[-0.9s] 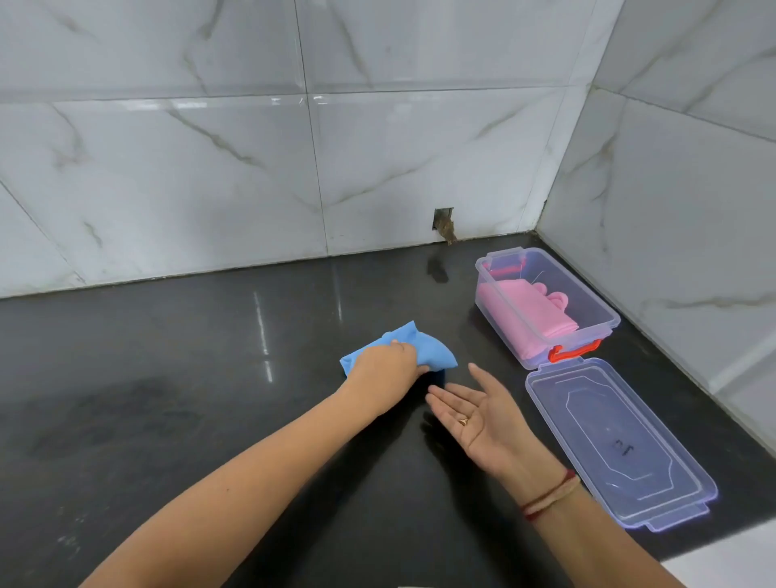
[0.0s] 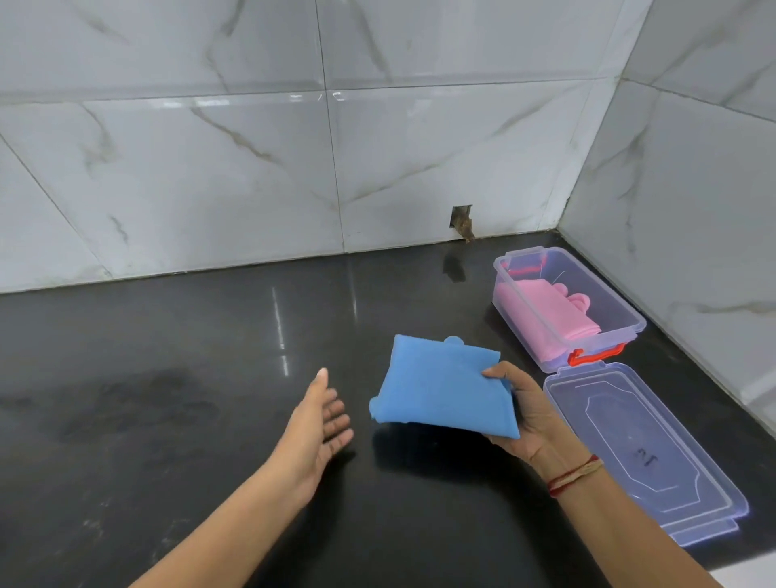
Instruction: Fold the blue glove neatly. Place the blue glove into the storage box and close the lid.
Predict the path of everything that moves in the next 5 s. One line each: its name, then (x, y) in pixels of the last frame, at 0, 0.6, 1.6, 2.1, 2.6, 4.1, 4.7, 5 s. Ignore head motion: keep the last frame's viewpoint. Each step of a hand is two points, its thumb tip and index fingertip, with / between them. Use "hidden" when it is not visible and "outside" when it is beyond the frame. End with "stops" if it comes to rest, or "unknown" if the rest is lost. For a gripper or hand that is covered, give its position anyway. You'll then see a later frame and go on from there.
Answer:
folded blue glove: (445, 386) (480, 346) (557, 302) (563, 321) (561, 293) stops
translucent box lid: (643, 450) (643, 450) (643, 450) (643, 450) (643, 450) (550, 288) (557, 296) (558, 298)
left hand: (327, 372)/(340, 387) (466, 329)/(464, 326) (567, 263)/(536, 272) (551, 299)/(547, 277) (573, 370)/(589, 337) (494, 250)/(491, 245) (507, 259)/(494, 256) (510, 261)/(497, 258)
right hand: (475, 374)/(455, 362) (512, 351)/(497, 322) (577, 298)/(593, 312) (556, 311)/(552, 305) (599, 318)/(601, 301) (604, 265)/(592, 260) (614, 282)/(603, 292) (615, 286)/(605, 295)

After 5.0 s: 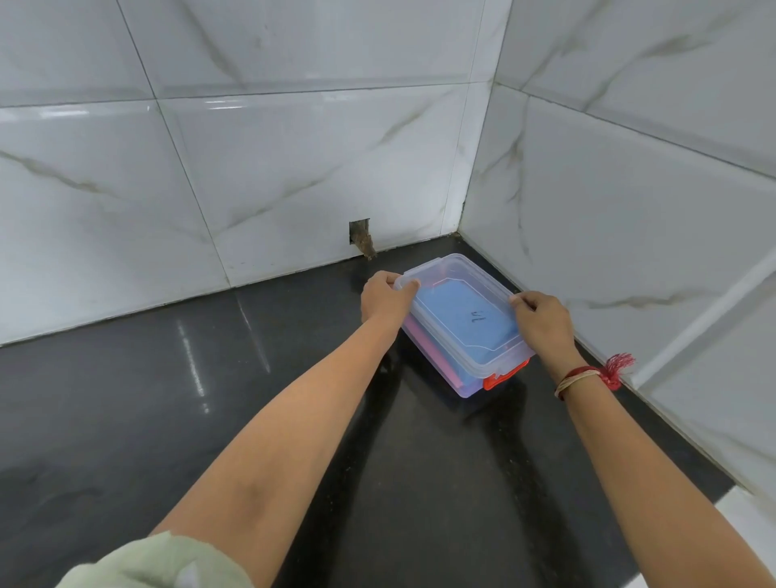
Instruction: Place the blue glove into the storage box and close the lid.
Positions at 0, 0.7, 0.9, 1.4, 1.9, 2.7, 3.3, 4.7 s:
folded blue glove: (466, 318) (466, 318) (466, 318) (466, 318) (466, 318) (466, 318) (466, 318) (531, 301)
clear storage box with red latches: (462, 331) (462, 331) (462, 331) (462, 331) (462, 331) (462, 331) (462, 331) (529, 317)
translucent box lid: (466, 313) (469, 315) (468, 315) (468, 317) (469, 316) (468, 307) (468, 307) (532, 299)
left hand: (413, 279)/(401, 277) (432, 282)/(413, 295) (434, 282)/(414, 294) (433, 285)/(412, 283) (422, 275)/(417, 265) (478, 387)/(489, 346) (510, 381)/(490, 346) (528, 309)/(496, 273)
right hand: (515, 295)/(508, 303) (478, 269)/(490, 305) (480, 267)/(485, 302) (482, 270)/(488, 303) (483, 270)/(496, 305) (535, 327)/(518, 346) (548, 353)/(526, 336) (552, 310)/(544, 305)

